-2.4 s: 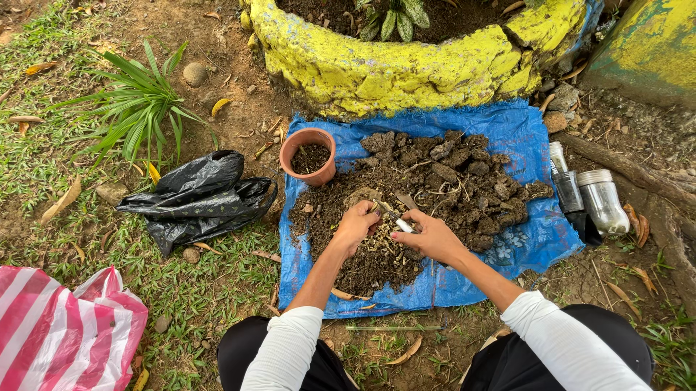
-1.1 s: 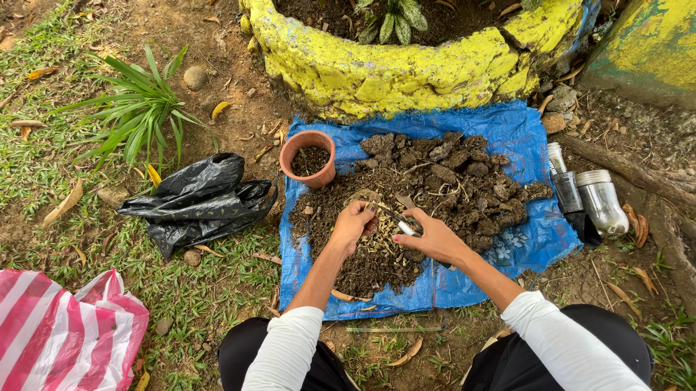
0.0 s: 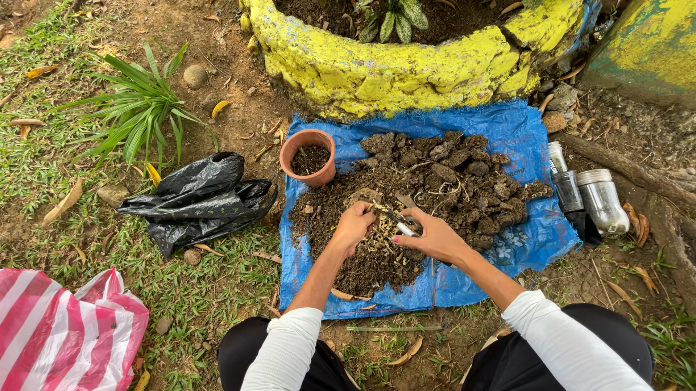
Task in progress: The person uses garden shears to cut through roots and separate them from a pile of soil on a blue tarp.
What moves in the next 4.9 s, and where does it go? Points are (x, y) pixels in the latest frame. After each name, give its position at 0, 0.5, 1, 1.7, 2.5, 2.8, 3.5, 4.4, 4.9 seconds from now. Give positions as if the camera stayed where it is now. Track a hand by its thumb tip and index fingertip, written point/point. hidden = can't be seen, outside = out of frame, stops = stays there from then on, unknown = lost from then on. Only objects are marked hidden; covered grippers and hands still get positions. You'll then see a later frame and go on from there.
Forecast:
left hand: (376, 215)/(378, 214) (378, 216)/(379, 218) (371, 207)/(373, 205) (378, 212)/(380, 210) (380, 218)/(376, 194) (375, 216)/(374, 195) (378, 219)/(374, 195) (379, 210)/(380, 210) (373, 209)/(375, 207)

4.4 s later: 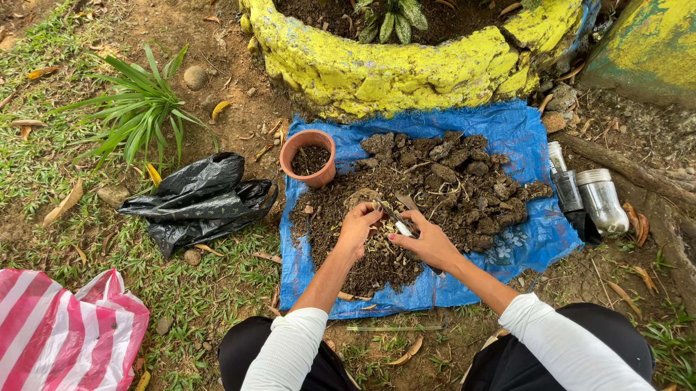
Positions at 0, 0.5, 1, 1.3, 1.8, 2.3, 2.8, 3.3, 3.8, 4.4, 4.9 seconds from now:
left hand: (380, 211)/(381, 211) (374, 210)/(376, 209) (378, 213)/(380, 215) (378, 212)/(380, 213) (378, 218)/(373, 219) (374, 210)/(375, 207) (376, 214)/(372, 208) (369, 208)/(361, 197) (374, 210)/(364, 196) (371, 211)/(367, 201) (376, 213)/(373, 206)

